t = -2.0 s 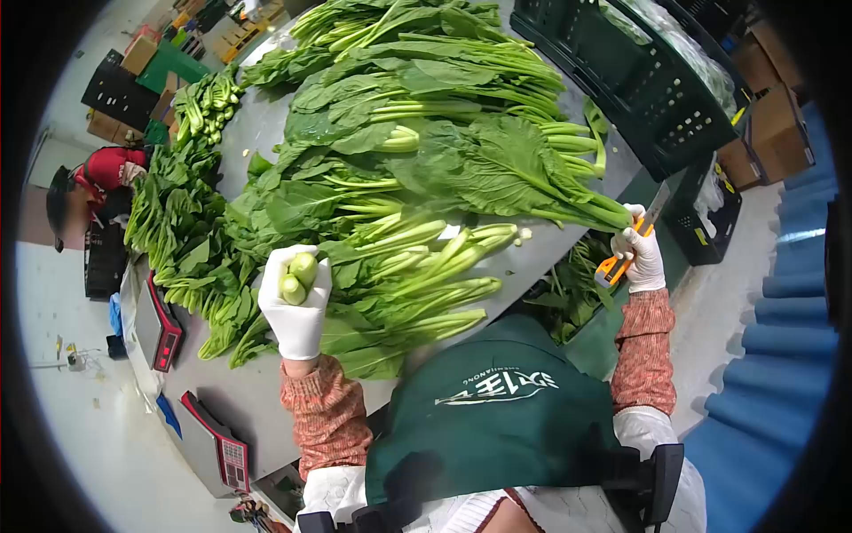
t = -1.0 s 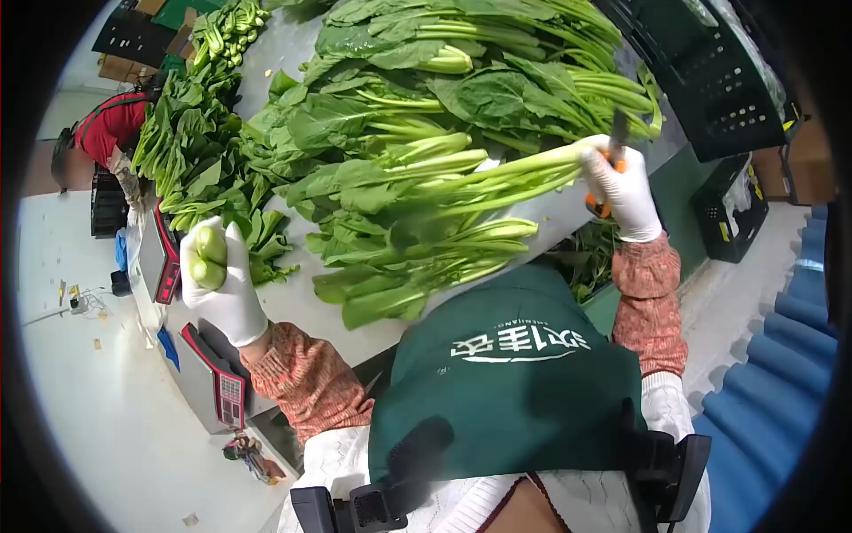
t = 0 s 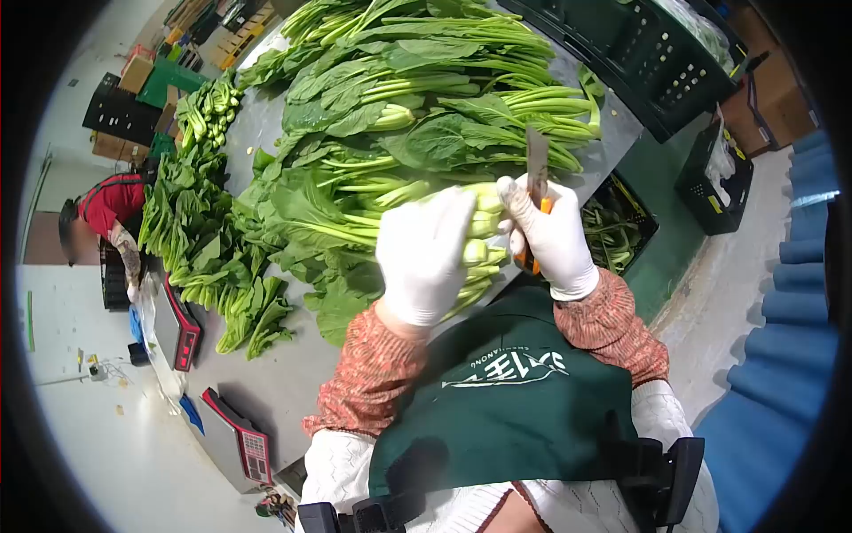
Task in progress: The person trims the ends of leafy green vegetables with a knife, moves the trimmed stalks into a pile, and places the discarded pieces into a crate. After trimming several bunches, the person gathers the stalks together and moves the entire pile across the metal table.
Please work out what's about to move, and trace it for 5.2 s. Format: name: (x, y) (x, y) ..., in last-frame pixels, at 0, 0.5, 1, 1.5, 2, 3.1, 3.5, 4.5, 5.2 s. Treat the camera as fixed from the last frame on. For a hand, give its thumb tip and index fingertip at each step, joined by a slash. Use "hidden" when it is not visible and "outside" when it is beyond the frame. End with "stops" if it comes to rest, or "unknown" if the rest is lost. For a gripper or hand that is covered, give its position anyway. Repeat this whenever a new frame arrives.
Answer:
orange utility knife: (538, 200) (513, 206) (511, 149) (469, 154) (558, 157) (497, 268) (509, 245) (482, 229) (539, 195)
bunch of leafy greens: (477, 251) (423, 216) (413, 188) (398, 216) (242, 242) (293, 391) stops
leafy green stalk: (366, 220) (467, 198) (451, 171) (422, 197) (256, 218) hidden hidden hidden hidden
bunch of leafy greens: hidden hidden hidden hidden (382, 297) (410, 301) (382, 292) (437, 240) (315, 268)
left hand: (458, 235)/(465, 195) (450, 225)/(448, 198) (445, 195)/(430, 161) (421, 210)/(413, 175) (261, 232)/(247, 216) (286, 327)/(263, 322) (448, 275)/(439, 250) (449, 258)/(445, 238) (340, 254)/(337, 253)
right hand: (504, 183)/(499, 202) (511, 189)/(506, 173) (463, 177)/(459, 148) (433, 187)/(432, 163) (537, 171)/(536, 152) (488, 275)/(488, 262) (476, 257)/(479, 246) (454, 252)/(456, 234) (534, 202)/(518, 175)

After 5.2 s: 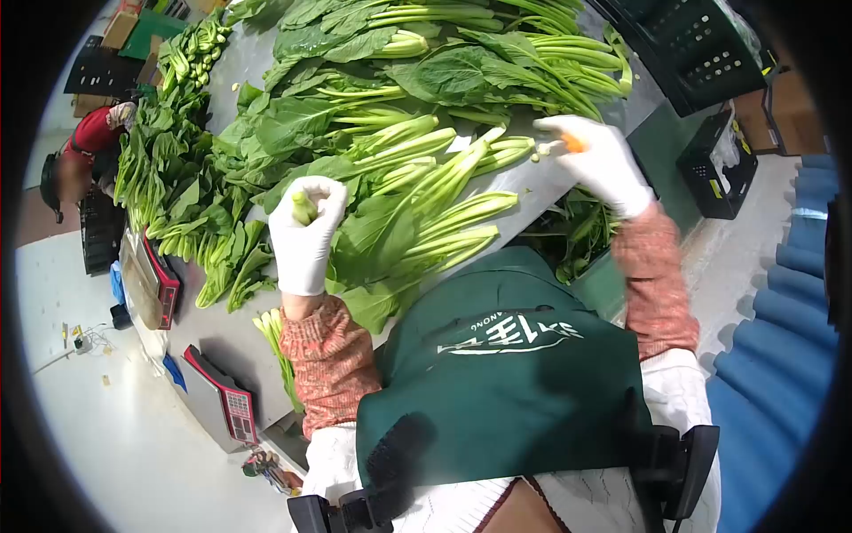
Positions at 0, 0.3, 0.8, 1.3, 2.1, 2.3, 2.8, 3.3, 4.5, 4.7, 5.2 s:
orange utility knife: (570, 143) (509, 145) (555, 157) (572, 155) (494, 174) (511, 166) (527, 227) (572, 164) (502, 218) (496, 233) (496, 188)
bunch of leafy greens: (304, 209) (299, 221) (447, 172) (337, 190) (362, 201) (354, 187) (261, 206) (461, 188) (296, 243) (289, 259) (229, 272)
leafy green stalk: (419, 207) (407, 209) (465, 144) hidden hidden hidden hidden hidden hidden hidden hidden
leafy green stalk: hidden hidden hidden hidden hidden (419, 261) (416, 256) (349, 221) hidden hidden hidden
leafy green stalk: hidden hidden hidden hidden hidden hidden (426, 278) (426, 278) (422, 265) (420, 266) (406, 241)
left hand: (337, 190)/(333, 188) (336, 194)/(333, 186) (458, 173)/(451, 144) (285, 130)/(278, 111) (245, 143)/(255, 138) (318, 126)/(312, 122) (305, 183)/(286, 187) (465, 180)/(467, 142) (169, 269)/(169, 264) (169, 284)/(166, 278) (245, 240)/(237, 231)
right hand: (563, 149)/(548, 117) (482, 151)/(485, 150) (518, 151)/(512, 120) (543, 145)/(536, 146) (461, 189)/(456, 150) (490, 170)/(479, 148) (520, 228)/(504, 205) (514, 162)/(508, 134) (490, 230)/(488, 217) (490, 250)/(487, 230) (467, 209)/(477, 196)

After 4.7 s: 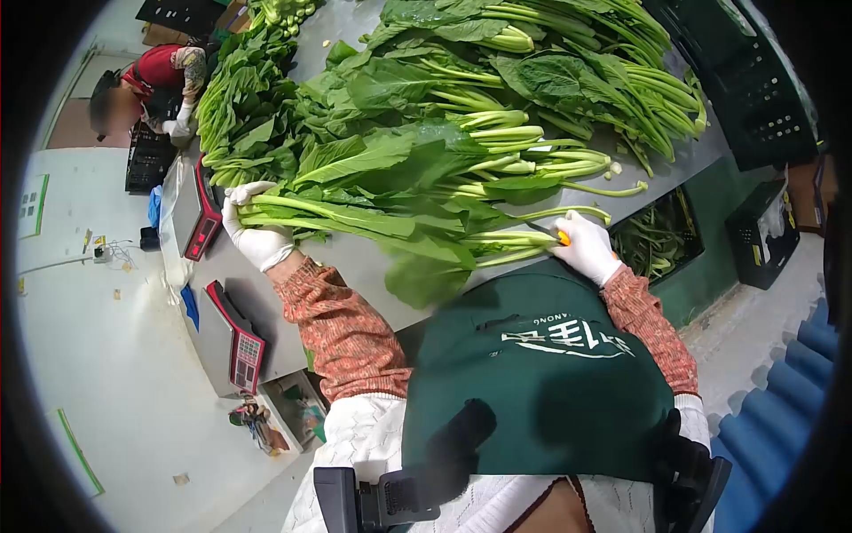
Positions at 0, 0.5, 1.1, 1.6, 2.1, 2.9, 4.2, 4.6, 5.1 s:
orange utility knife: (562, 237) (579, 190) (580, 189) (603, 158) (612, 150) (633, 186) (659, 160) (658, 187) (646, 186)
bunch of leafy greens: (353, 213) (307, 197) (509, 195) (513, 184) (483, 157) (221, 340) (305, 312) stops
leafy green stalk: (479, 253) (480, 221) (532, 172) (525, 209) (493, 153) hidden hidden hidden hidden
bunch of leafy greens: hidden hidden hidden hidden hidden (487, 160) (507, 155) (520, 162) (514, 163)
left hand: (226, 201)/(224, 195) (336, 167)/(331, 155) (520, 202)/(519, 171) (535, 196)/(539, 160) (489, 167)/(487, 142) (220, 293)/(207, 289) (597, 174)/(601, 125) (607, 175)/(616, 143) (605, 177)/(615, 146)
right hand: (552, 252)/(554, 232) (549, 202)/(559, 193) (583, 183)/(573, 154) (563, 195)/(556, 160) (579, 169)/(592, 156) (632, 191)/(635, 181) (622, 162)/(628, 140) (657, 180)/(656, 151) (648, 178)/(650, 146)

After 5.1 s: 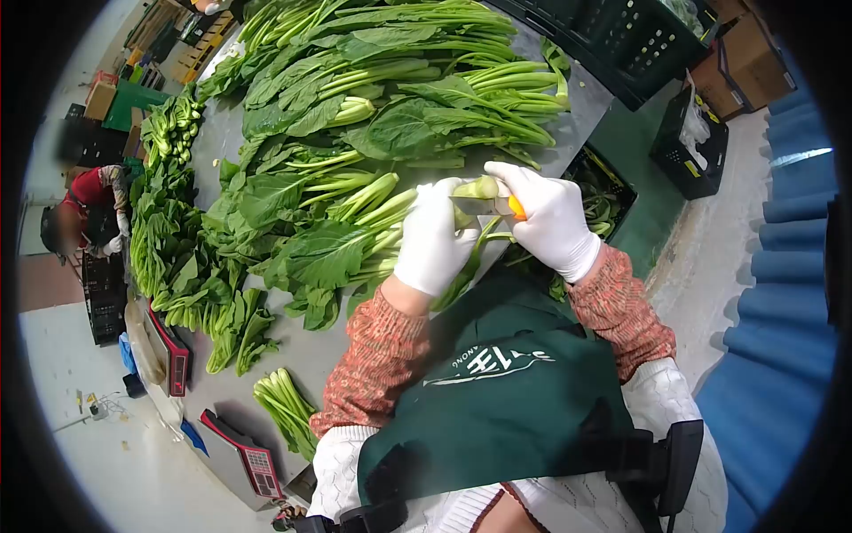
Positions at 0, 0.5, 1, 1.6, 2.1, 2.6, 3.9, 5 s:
orange utility knife: (507, 205) (531, 173) (479, 203) (461, 200) (470, 184) (631, 170) (474, 214) (417, 194)
bunch of leafy greens: (393, 229) (340, 167) (289, 214) (337, 228) (351, 286) (269, 303) (291, 307) (271, 342)
large long-stemmed green leaf: hidden (470, 145) (330, 184) (378, 200) (381, 176) (582, 164) hidden hidden
leafy green stalk: hidden hidden hidden hidden hidden hidden (345, 251) (326, 231)
left hand: (466, 215)/(463, 182) (205, 204)/(204, 157) (208, 293)/(201, 259) (216, 271)/(229, 242) (245, 255)/(265, 202) (261, 264)/(257, 248) (294, 275)/(289, 265) (276, 321)/(267, 315)
right hand: (507, 195)/(495, 166) (515, 175)/(511, 158) (457, 208)/(448, 193) (421, 180)/(431, 183) (462, 120)/(435, 109) (646, 105)/(616, 99) (481, 211)/(466, 194) (397, 208)/(398, 204)

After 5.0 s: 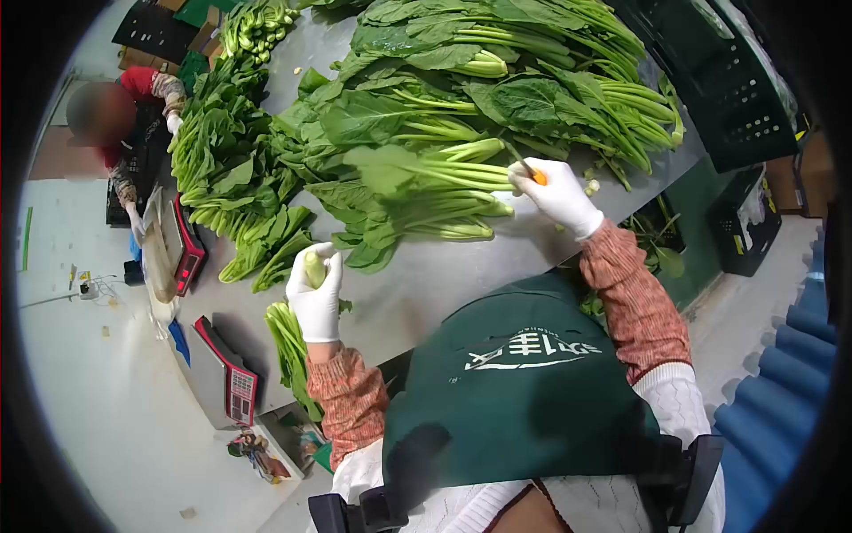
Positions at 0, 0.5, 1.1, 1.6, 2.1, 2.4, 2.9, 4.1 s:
orange utility knife: (535, 175) (573, 228) (582, 201) (552, 209) (535, 190) (503, 153) (537, 174) (577, 201)
bunch of leafy greens: (317, 273) (506, 247) (496, 230) (479, 222) (289, 272) (278, 268) (462, 233) (470, 227)
leafy green stalk: (433, 176) (440, 210) (525, 216) hidden hidden hidden hidden hidden
leafy green stalk: hidden hidden (424, 173) (424, 173) (424, 173) (407, 179) (389, 207) (478, 197)
left hand: (339, 253)/(331, 244) (500, 235)/(518, 201) (508, 230)/(512, 206) (479, 229)/(484, 197) (243, 253)/(231, 239) (280, 246)/(267, 234) (448, 222)/(449, 194) (451, 216)/(460, 194)
right hand: (512, 180)/(510, 176) (545, 200)/(532, 214) (565, 198)/(563, 178) (528, 217)/(537, 209) (535, 186)/(528, 162) (499, 163)/(495, 141) (500, 183)/(505, 178) (564, 198)/(564, 199)

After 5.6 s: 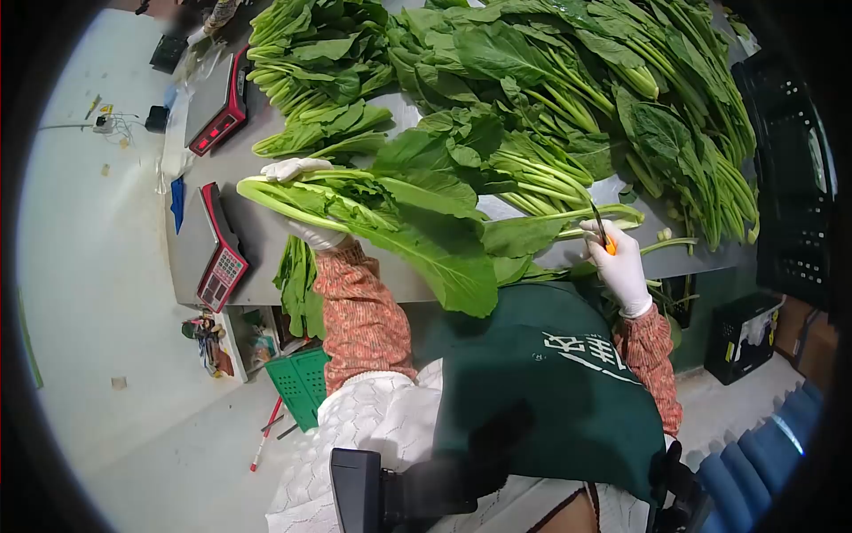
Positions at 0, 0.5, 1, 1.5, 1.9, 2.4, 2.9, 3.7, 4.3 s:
orange utility knife: (607, 240) (596, 200) (706, 277) (600, 250) (597, 220) (717, 209) (796, 241) (597, 281) (685, 310)
bunch of leafy greens: (366, 213) (533, 189) (416, 185) (389, 200) (462, 204) (518, 200) (522, 149) (389, 188) (302, 209)
large long-stemmed green leaf: hidden hidden hidden hidden (505, 228) (644, 167) (768, 217) hidden hidden
loose green leaves: (539, 240) (539, 240) (539, 240) (539, 240) (539, 240) (539, 240) (539, 240) (531, 258) (651, 309)
left hand: (255, 199)/(261, 185) (486, 125)/(495, 96) (314, 159)/(315, 143) (298, 184)/(291, 169) (365, 153)/(365, 144) (475, 144)/(500, 114) (531, 135)/(538, 117) (333, 154)/(327, 129) (252, 188)/(244, 168)
right hand: (590, 241)/(584, 228) (583, 204)/(589, 165) (687, 281)/(702, 242) (584, 252)/(588, 205) (568, 213)/(573, 213) (707, 168)/(693, 148) unknown

